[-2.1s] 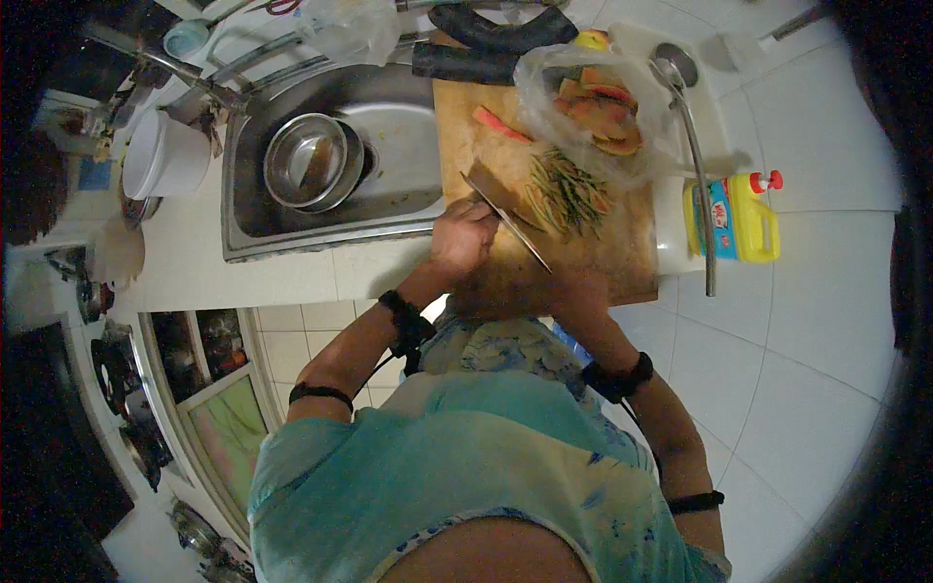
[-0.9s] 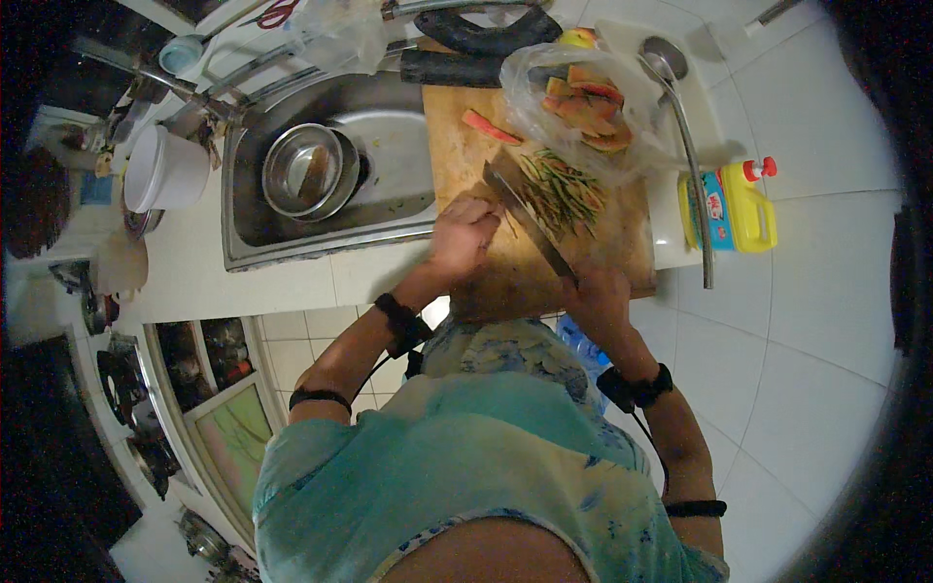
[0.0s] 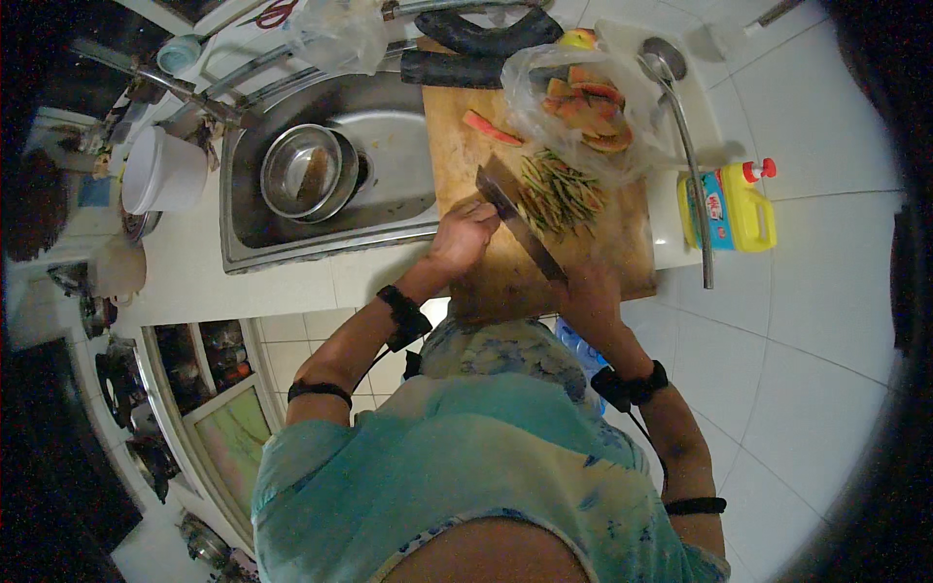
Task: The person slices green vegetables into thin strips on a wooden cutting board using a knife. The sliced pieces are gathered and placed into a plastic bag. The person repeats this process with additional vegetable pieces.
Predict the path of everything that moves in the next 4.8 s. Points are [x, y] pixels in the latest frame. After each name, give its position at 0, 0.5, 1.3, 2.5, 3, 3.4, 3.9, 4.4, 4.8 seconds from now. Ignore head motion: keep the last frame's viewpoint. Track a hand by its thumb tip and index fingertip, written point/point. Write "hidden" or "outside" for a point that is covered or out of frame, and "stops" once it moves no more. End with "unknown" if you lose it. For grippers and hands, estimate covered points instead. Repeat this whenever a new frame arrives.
kitchen cleaver: [525, 232] [539, 218] [566, 234] [537, 241] [536, 245] [534, 227] [524, 232] [524, 234] [528, 226]
red-fleshed watermelon rind piece: [491, 128] [491, 128] [499, 131] [505, 222] [505, 222] [505, 221] [500, 219] stops
left hand: [494, 223]/[502, 214] [488, 221]/[493, 215] [481, 161]/[493, 144] [490, 227]/[496, 216] [487, 230]/[496, 218] [488, 225]/[493, 219] [487, 228]/[499, 215] [486, 229]/[492, 224] [494, 236]/[497, 225]
right hand: [553, 286]/[564, 280] [559, 272]/[569, 264] [591, 286]/[600, 285] [569, 300]/[577, 292] [565, 301]/[575, 292] [561, 282]/[570, 280] [549, 286]/[561, 284] [546, 288]/[559, 288] [562, 282]/[570, 277]

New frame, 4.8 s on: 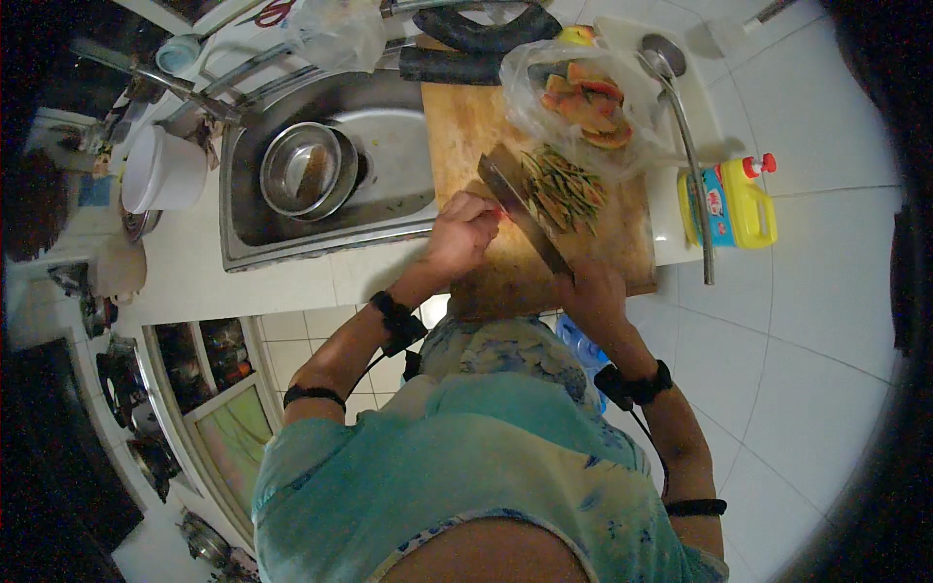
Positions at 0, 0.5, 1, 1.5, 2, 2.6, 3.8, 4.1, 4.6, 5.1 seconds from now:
kitchen cleaver: [528, 223] [532, 235] [517, 223] [517, 221] [517, 208] [516, 227] [518, 220] [597, 222] [614, 241] [615, 241]
left hand: [494, 233]/[497, 222] [479, 232]/[484, 223] [480, 228]/[489, 210] [479, 227]/[490, 211] [482, 228]/[493, 212] [475, 231]/[491, 214] [480, 236]/[493, 218] [519, 190]/[540, 172] [568, 95]/[572, 75] [575, 105]/[577, 90]
right hand: [563, 279]/[570, 274] [565, 286]/[574, 286] [552, 279]/[560, 275] [553, 276]/[564, 272] [548, 268]/[559, 265] [544, 281]/[555, 285] [538, 277]/[552, 274] [609, 284]/[616, 277] [624, 298]/[633, 301] [623, 301]/[631, 303]

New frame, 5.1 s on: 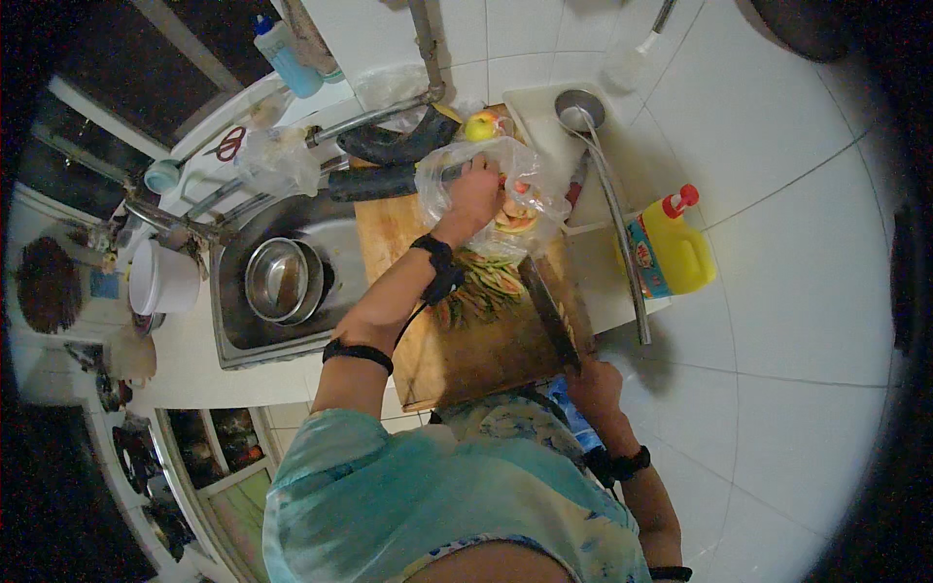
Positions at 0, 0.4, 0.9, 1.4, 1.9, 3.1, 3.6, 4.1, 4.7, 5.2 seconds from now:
kitchen cleaver: [551, 315] [551, 314] [552, 311] [550, 314] [547, 313] [463, 327] [464, 323] [464, 322] [460, 320] [452, 316]
long red watermelon rind piece: hidden [491, 178] [415, 225] stops
short yellowish rind piece: hidden hidden [375, 241] [389, 241] [403, 240] stops
pale orange rind slice: hidden hidden hidden hidden hidden [396, 304] [411, 315] [432, 320] stops
left hand: [495, 189]/[494, 173] [477, 179]/[479, 173] [368, 231]/[371, 225] [431, 201]/[439, 183] [491, 213]/[500, 206] [385, 313]/[388, 304] [428, 342]/[431, 328] [420, 331]/[419, 324] [428, 330]/[425, 318] [427, 331]/[427, 321]
right hand: [566, 371]/[576, 371] [566, 370]/[578, 376] [570, 368]/[581, 361] [569, 369]/[578, 370] [567, 370]/[574, 370] [490, 369]/[498, 353] [500, 371]/[509, 359] [504, 367]/[511, 362] [495, 368]/[510, 361] [493, 366]/[502, 362]

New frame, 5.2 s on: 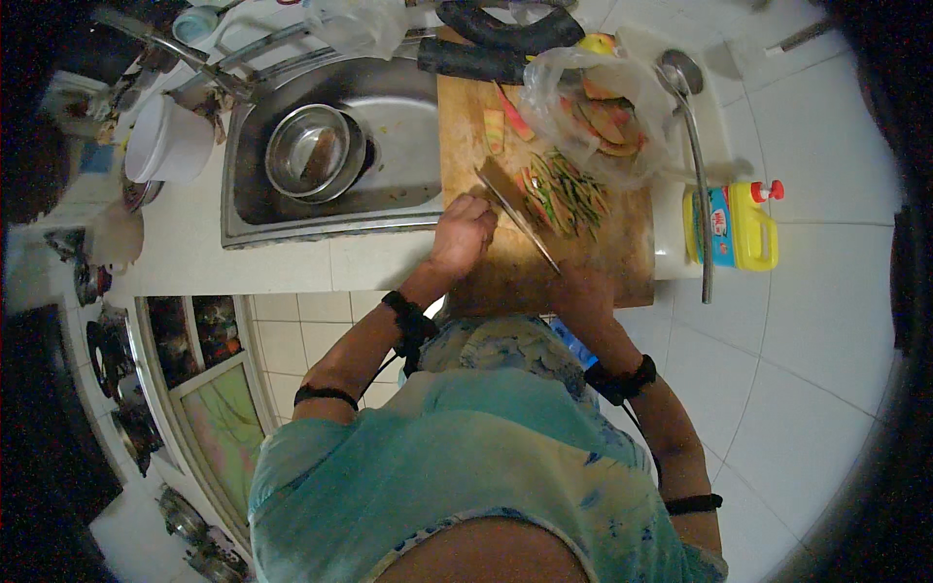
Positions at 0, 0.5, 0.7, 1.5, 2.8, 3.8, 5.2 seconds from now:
kitchen cleaver: [520, 223] [516, 226] [520, 217] [521, 229] [512, 226] [522, 216] [552, 216]
short yellowish rind piece: [494, 130] [494, 130] [494, 130] [494, 130] [494, 130] [494, 130] [504, 217]
left hand: [489, 232]/[491, 221] [489, 231]/[495, 217] [486, 232]/[493, 218] [484, 235]/[490, 223] [480, 234]/[487, 226] [494, 229]/[503, 220] [490, 222]/[502, 205]
right hand: [554, 286]/[562, 283] [548, 288]/[557, 283] [555, 271]/[564, 271] [556, 289]/[565, 280] [545, 275]/[555, 272] [548, 269]/[560, 262] [573, 280]/[585, 275]

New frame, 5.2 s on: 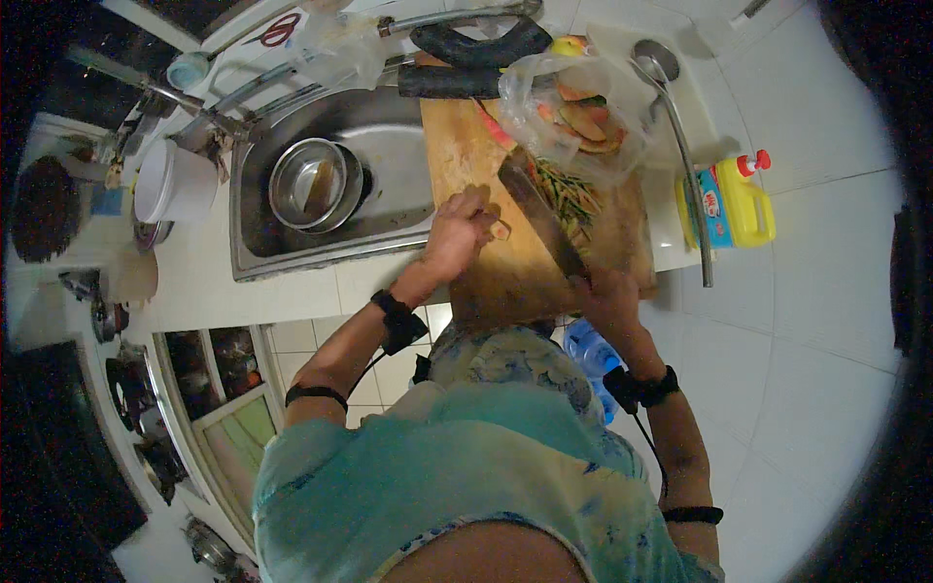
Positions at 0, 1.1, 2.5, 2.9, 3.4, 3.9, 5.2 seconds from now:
kitchen cleaver: [544, 222] [522, 218] [509, 221] [512, 222] [506, 215] [509, 229] [501, 220]
short yellowish rind piece: [497, 229] [494, 220] [490, 226] [489, 228] [488, 229] [477, 230] [476, 225]
left hand: [486, 235]/[495, 217] [490, 225]/[492, 221] [485, 246]/[490, 236] [482, 248]/[488, 235] [482, 250]/[490, 235] [471, 251]/[480, 230] [469, 251]/[480, 228]
right hand: [572, 283]/[584, 276] [559, 274]/[568, 264] [547, 286]/[562, 288] [558, 276]/[570, 274] [547, 272]/[555, 266] [549, 286]/[558, 275] [550, 271]/[561, 269]

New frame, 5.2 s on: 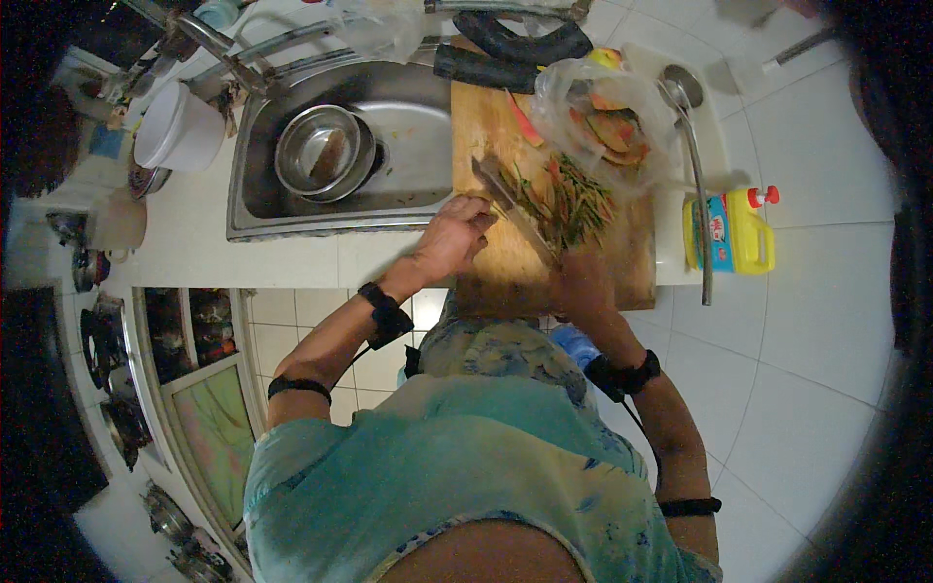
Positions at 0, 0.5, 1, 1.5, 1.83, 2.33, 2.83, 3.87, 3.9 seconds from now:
kitchen cleaver: [516, 214] [507, 210] [505, 218] [566, 216] [551, 250] [556, 235] [548, 232] stops
long red watermelon rind piece: [525, 122] [525, 122] [525, 122] [525, 122] [525, 132] [483, 176] [515, 222] stops
left hand: [480, 240]/[494, 218] [479, 241]/[491, 216] [480, 242]/[493, 214] [501, 191]/[515, 173] [507, 138]/[525, 121] [469, 179]/[486, 159] [493, 229]/[504, 215] [500, 220]/[507, 216] [502, 218]/[507, 215]
right hand: [557, 271]/[568, 270] [546, 270]/[559, 272] [542, 273]/[553, 272] [584, 269]/[590, 265] [579, 304]/[586, 295] [580, 290]/[586, 277] [578, 290]/[588, 291] [565, 291]/[578, 286] [564, 291]/[577, 285]

